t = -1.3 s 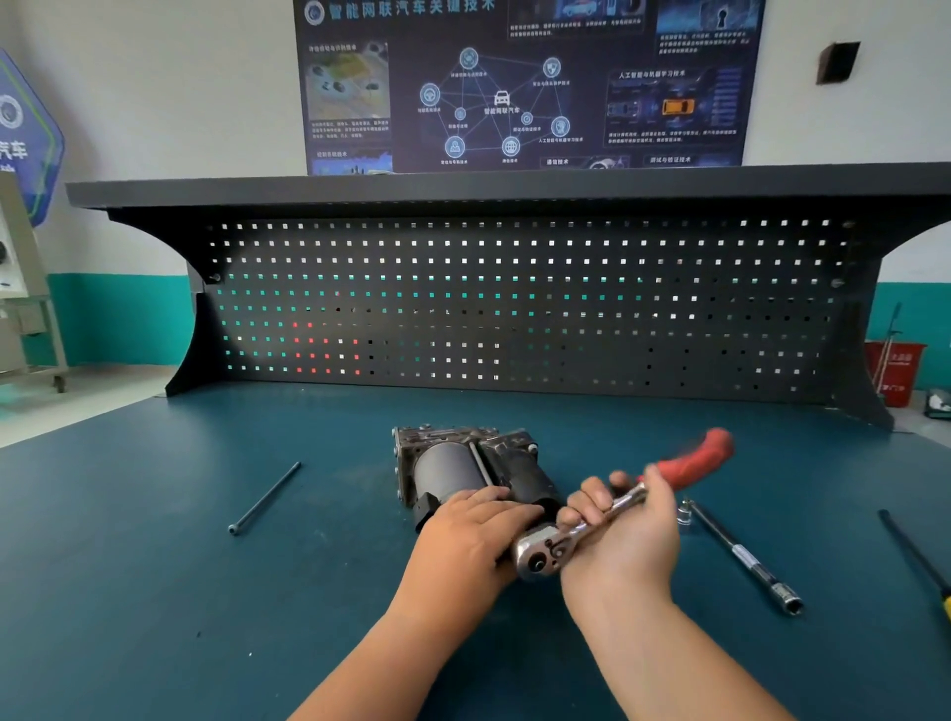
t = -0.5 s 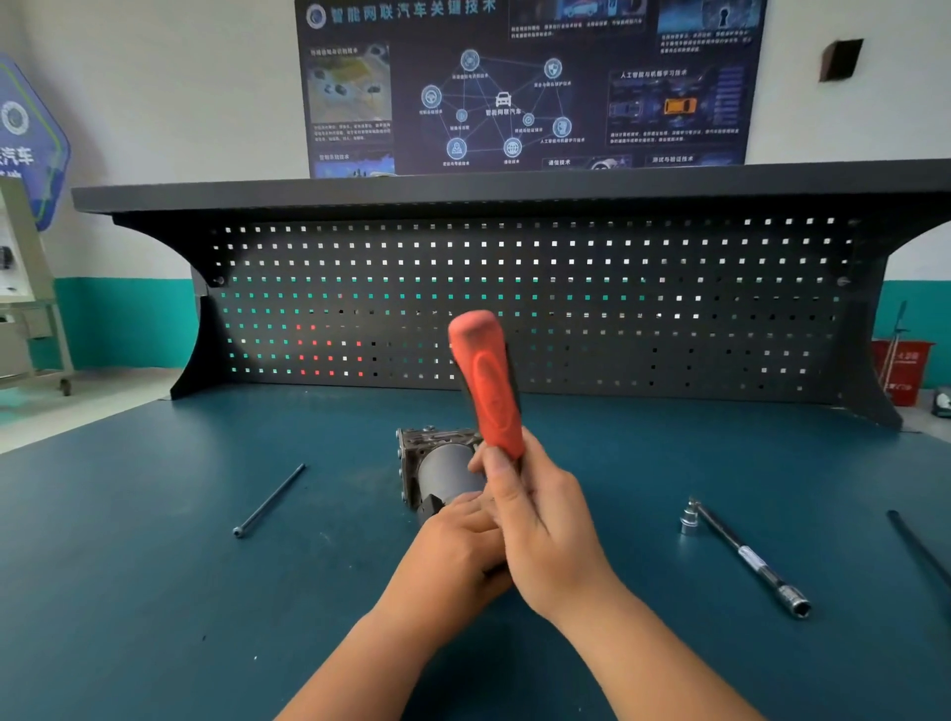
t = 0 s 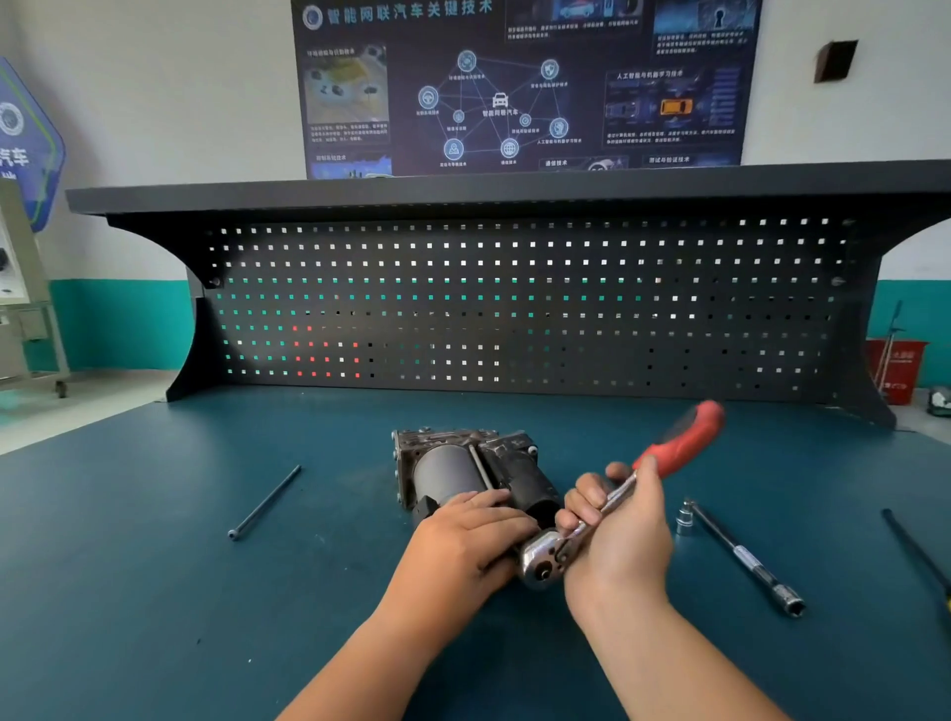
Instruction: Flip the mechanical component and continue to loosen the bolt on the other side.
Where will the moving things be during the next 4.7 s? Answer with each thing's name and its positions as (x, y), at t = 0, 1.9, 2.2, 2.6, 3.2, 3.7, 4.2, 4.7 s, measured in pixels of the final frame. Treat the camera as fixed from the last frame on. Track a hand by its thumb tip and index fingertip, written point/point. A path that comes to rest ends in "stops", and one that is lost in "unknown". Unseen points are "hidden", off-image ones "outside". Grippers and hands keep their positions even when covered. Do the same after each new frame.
red-handled ratchet wrench: (624, 489) (438, 486) (604, 457) (613, 471) (484, 461) (625, 504) (528, 445) (615, 463)
left hand: (514, 556)/(534, 533) (493, 561)/(494, 516) (510, 554)/(525, 534) (512, 557)/(535, 529) (514, 550)/(520, 524) (527, 547)/(534, 530) (518, 549)/(515, 557) (523, 552)/(536, 541)
right hand: (641, 452)/(611, 472) (431, 508)/(440, 515) (610, 433)/(577, 468) (622, 438)/(596, 465) (471, 476)/(460, 490) (645, 465)/(614, 483) (501, 449)/(494, 474) (618, 433)/(586, 465)

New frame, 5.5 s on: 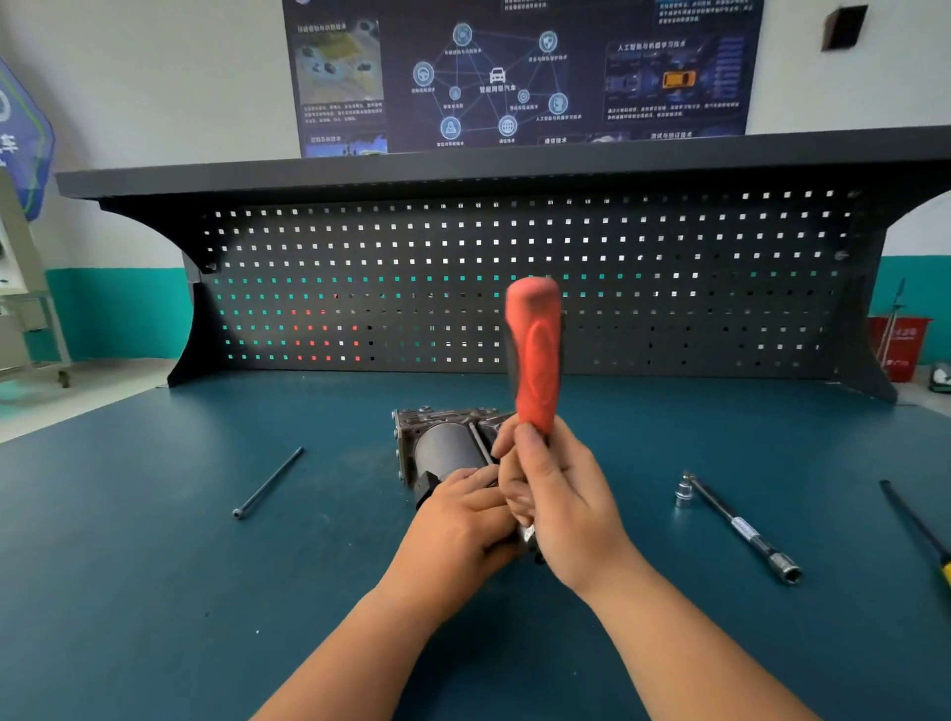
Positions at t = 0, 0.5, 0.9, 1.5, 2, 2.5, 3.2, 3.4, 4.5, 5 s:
red-handled ratchet wrench: (535, 416) (618, 472) (541, 420) (626, 468) (577, 414) (597, 420) (615, 439) (577, 409) (545, 395) (619, 492)
left hand: (518, 524)/(517, 529) (529, 521)/(538, 509) (512, 520)/(518, 525) (525, 519)/(538, 500) (511, 518)/(521, 524) (521, 526)/(533, 508) (528, 515)/(535, 499) (523, 523)/(531, 502) (517, 515)/(531, 495) (517, 515)/(530, 490)
right hand: (517, 416)/(503, 447) (642, 428)/(603, 446) (509, 430)/(502, 446) (630, 425)/(603, 447) (535, 411)/(526, 444) (577, 401)/(564, 429) (637, 361)/(629, 363) (558, 323)/(559, 298) (508, 298)/(532, 315) (661, 437)/(653, 453)

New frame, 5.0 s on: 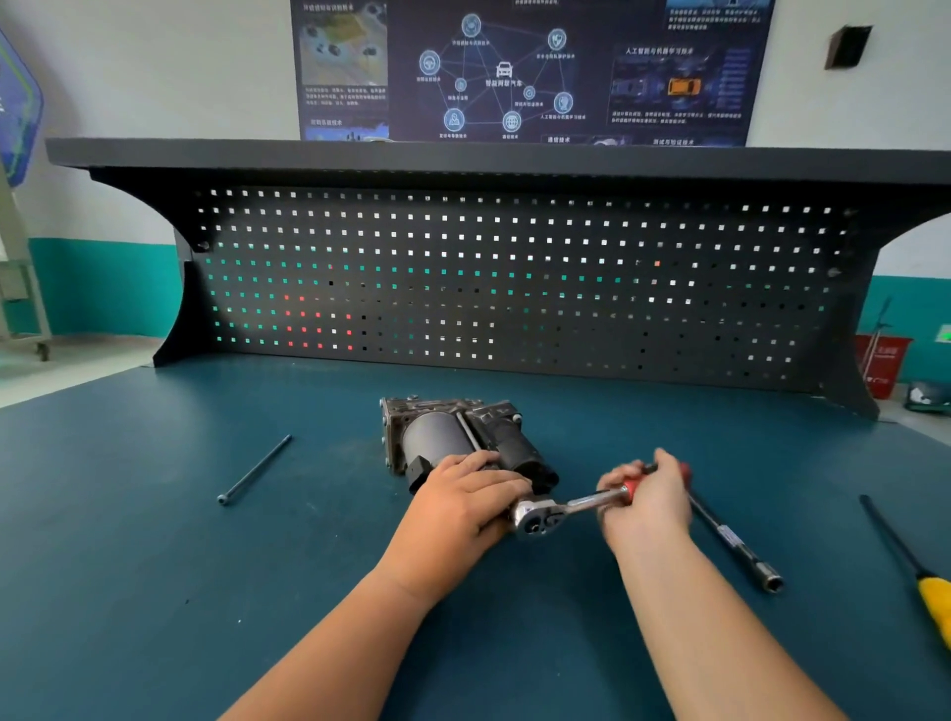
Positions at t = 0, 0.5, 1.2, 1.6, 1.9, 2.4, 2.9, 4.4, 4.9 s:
red-handled ratchet wrench: (609, 497) (566, 406) (606, 446) (558, 395) (602, 443) (568, 405) (595, 430) (599, 433) (566, 406)
right hand: (654, 443)/(645, 459) (542, 360)/(612, 282) (636, 375)/(645, 362) (539, 333)/(565, 278) (629, 382)/(632, 382) (550, 326)/(570, 297) (608, 369)/(619, 365) (604, 357)/(632, 335) (559, 336)/(584, 312)

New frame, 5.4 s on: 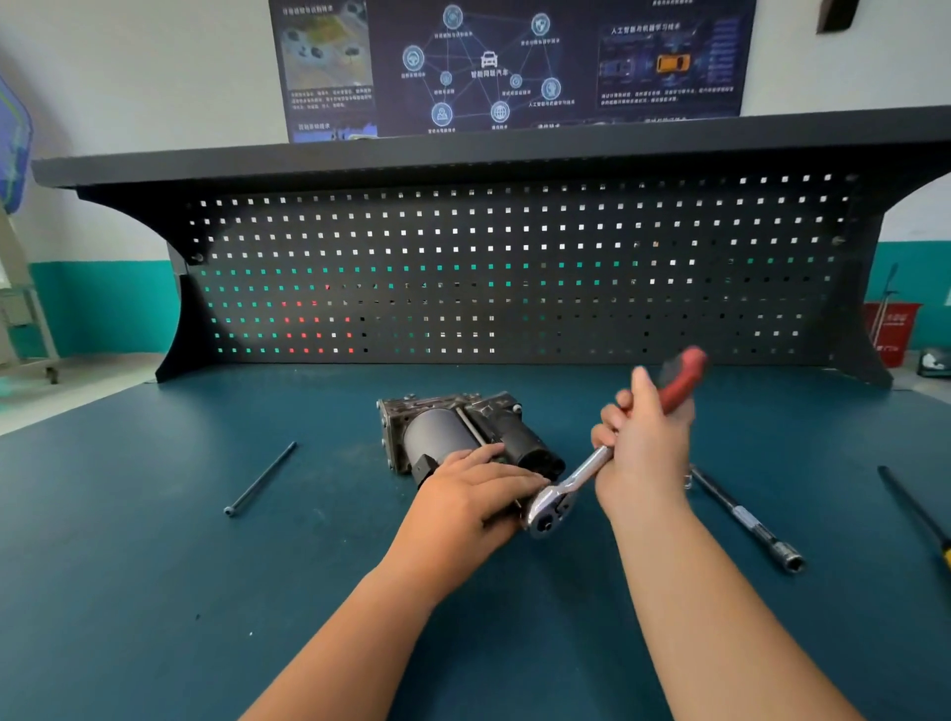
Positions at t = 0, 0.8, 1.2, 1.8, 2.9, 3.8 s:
red-handled ratchet wrench: (617, 442) (608, 489) (575, 399) (609, 488) (611, 467) (610, 473)
right hand: (629, 366)/(647, 356) (633, 443)/(630, 460) (537, 339)/(572, 288) (640, 441)/(635, 459) (637, 409)/(634, 421) (640, 419)/(634, 436)

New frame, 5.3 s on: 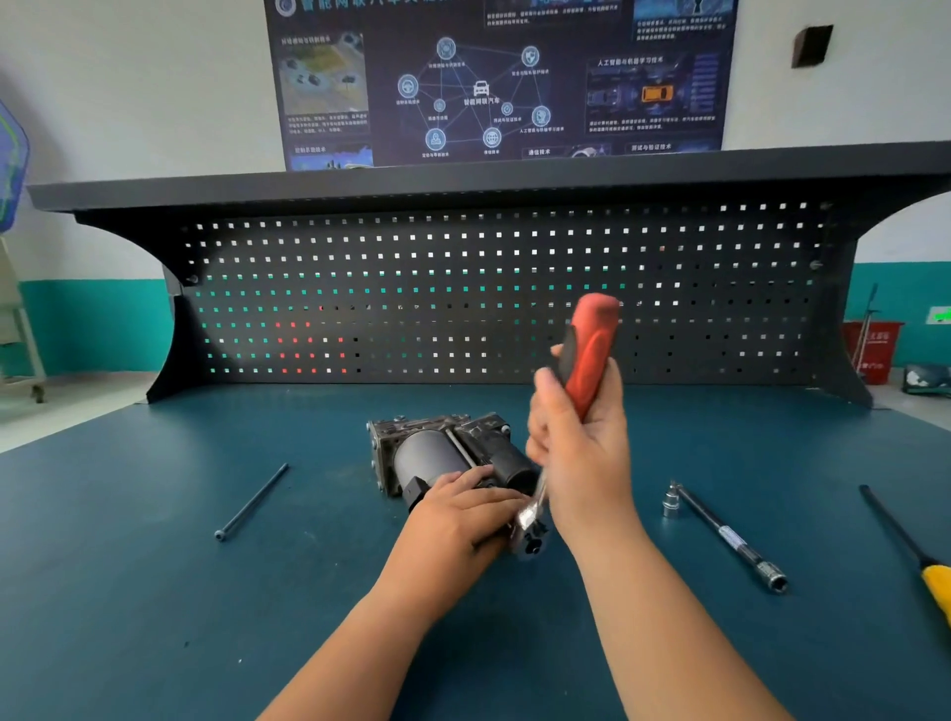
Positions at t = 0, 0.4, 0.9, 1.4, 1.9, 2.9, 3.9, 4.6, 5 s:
red-handled ratchet wrench: (566, 421) (599, 493) (465, 447) (598, 501) (473, 442) (508, 432) (478, 442) (605, 479) (512, 434)
right hand: (541, 368)/(557, 357) (624, 437)/(618, 452) (417, 435)/(429, 400) (621, 450)/(618, 466) (421, 437)/(434, 394) (454, 413)/(476, 409) (430, 433)/(454, 431) (606, 424)/(615, 435) (475, 407)/(490, 412)

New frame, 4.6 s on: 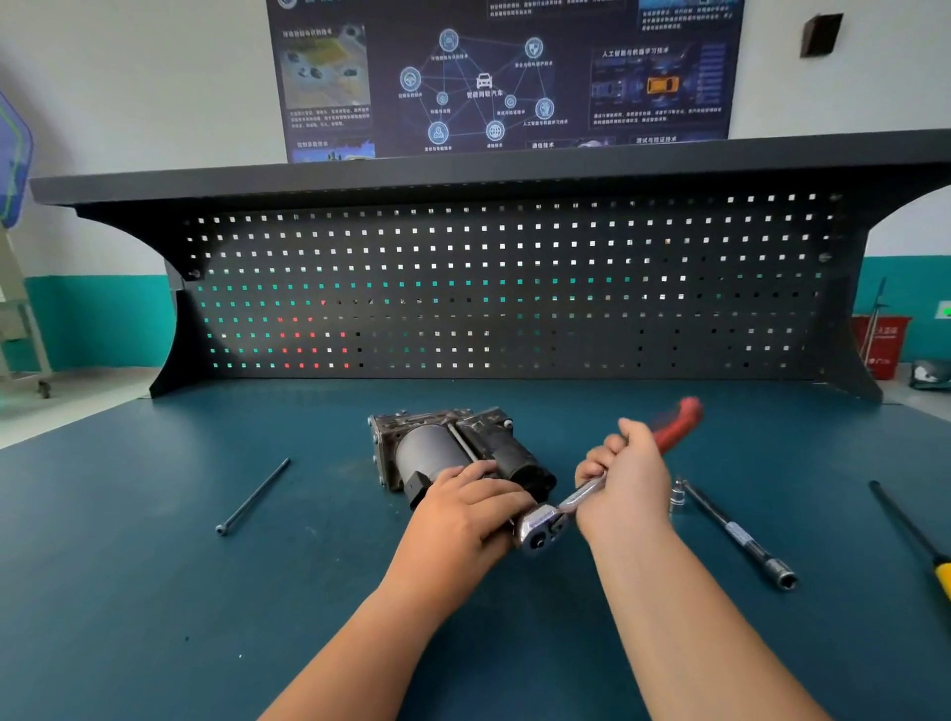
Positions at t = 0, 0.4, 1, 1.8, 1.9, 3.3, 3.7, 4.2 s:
red-handled ratchet wrench: (611, 474) (515, 427) (610, 478) (608, 490) (608, 494) (598, 434) (610, 454) (602, 439)
left hand: (507, 531)/(530, 508) (527, 519)/(533, 515) (502, 534)/(528, 511) (498, 533)/(528, 509) (498, 532)/(527, 508) (489, 529)/(519, 493) (492, 546)/(524, 507) (496, 541)/(528, 503)
right hand: (611, 418)/(621, 429) (477, 400)/(493, 405) (613, 426)/(623, 436) (618, 443)/(626, 457) (617, 448)/(625, 463) (584, 379)/(594, 377) (612, 396)/(621, 399) (596, 389)/(604, 392)

